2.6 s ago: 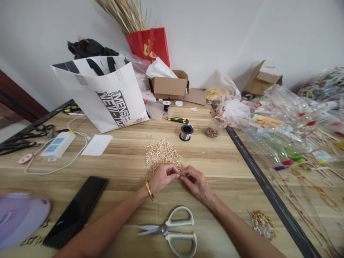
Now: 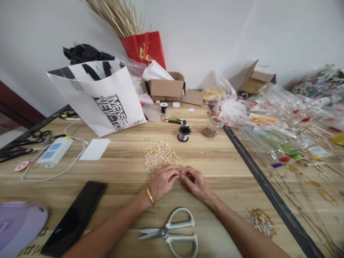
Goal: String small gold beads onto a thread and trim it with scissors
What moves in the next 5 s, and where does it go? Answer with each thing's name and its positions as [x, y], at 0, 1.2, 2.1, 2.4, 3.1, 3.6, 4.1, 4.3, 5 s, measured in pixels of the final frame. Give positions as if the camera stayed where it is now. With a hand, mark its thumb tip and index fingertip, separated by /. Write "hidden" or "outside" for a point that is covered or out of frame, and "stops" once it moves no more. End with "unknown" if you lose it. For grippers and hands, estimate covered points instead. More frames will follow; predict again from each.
left hand: [178, 175]/[180, 178] [178, 177]/[181, 178] [179, 178]/[180, 179] [179, 178]/[180, 179] [180, 176]/[180, 179] [179, 172]/[177, 175] [177, 169]/[175, 173] stops

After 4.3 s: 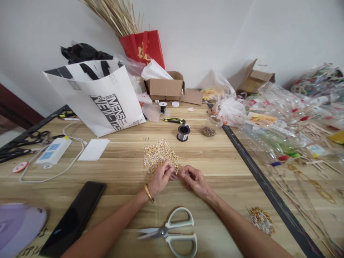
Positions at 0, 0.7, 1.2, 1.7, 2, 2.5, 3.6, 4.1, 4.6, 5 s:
left hand: [176, 168]/[173, 172] [177, 168]/[173, 172] [177, 168]/[173, 172] [176, 167]/[174, 172] [177, 169]/[174, 172] [178, 170]/[175, 172] [183, 180]/[180, 182] [183, 180]/[180, 182] [181, 176]/[178, 176] [180, 175]/[177, 174]
right hand: [182, 174]/[183, 178] [183, 176]/[182, 180] [183, 177]/[181, 180] [181, 177]/[181, 181] [181, 176]/[182, 179] [182, 174]/[182, 177] [181, 177]/[181, 180] [182, 177]/[181, 179] [184, 176]/[181, 169] [179, 180]/[179, 177]

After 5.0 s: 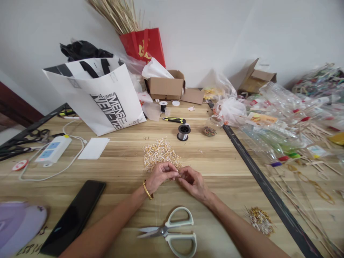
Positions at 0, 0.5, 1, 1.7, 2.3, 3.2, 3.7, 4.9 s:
right hand: [179, 179]/[179, 177] [178, 180]/[179, 178] [179, 178]/[179, 179] [181, 174]/[182, 176] [183, 172]/[183, 175] [182, 174]/[182, 177] stops

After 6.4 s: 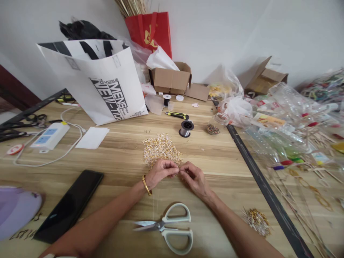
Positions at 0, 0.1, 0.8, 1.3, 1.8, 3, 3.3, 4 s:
left hand: [181, 171]/[179, 172] [181, 170]/[179, 172] [180, 172]/[177, 172] [178, 173]/[177, 172] [180, 173]/[178, 172] [179, 171]/[179, 172] [180, 171]/[179, 171] [177, 165]/[175, 167]

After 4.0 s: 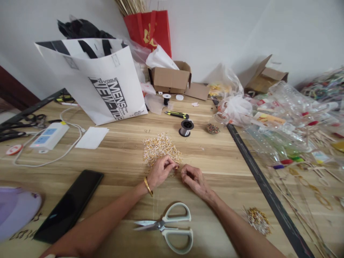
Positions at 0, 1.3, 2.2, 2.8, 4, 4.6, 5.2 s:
white-handled scissors: [163, 225] [163, 225] [163, 225] [163, 225] [164, 225] [171, 226] [190, 210]
thread with small gold beads: [177, 168] [179, 169] [178, 170] [179, 176] [171, 176] [170, 174] [169, 172]
left hand: [177, 164]/[175, 167] [180, 167]/[178, 171] [179, 179]/[179, 179] [180, 188]/[177, 183] [172, 178]/[172, 176] [170, 177]/[170, 174] [169, 172]/[168, 171]
right hand: [184, 176]/[185, 180] [184, 172]/[184, 178] [179, 172]/[178, 178] [182, 172]/[183, 180] [181, 236]/[172, 225] [182, 242]/[172, 229] [197, 228]/[185, 202]

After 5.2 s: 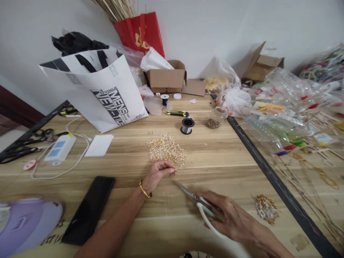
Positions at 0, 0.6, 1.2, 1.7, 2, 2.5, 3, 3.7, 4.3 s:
white-handled scissors: [200, 203] [197, 193] [192, 188] [192, 188] [192, 188] [192, 188] [192, 189] [192, 188] [195, 189]
left hand: [176, 170]/[175, 169] [176, 171]/[175, 170] [177, 174]/[175, 172] [178, 175]/[174, 171] stops
right hand: [208, 219]/[194, 196] [199, 212]/[191, 187] [197, 203]/[187, 183] [195, 202]/[186, 183] [195, 200]/[186, 182] [195, 199]/[186, 183] [195, 199]/[185, 184] [196, 197]/[187, 183] [199, 198]/[189, 183]

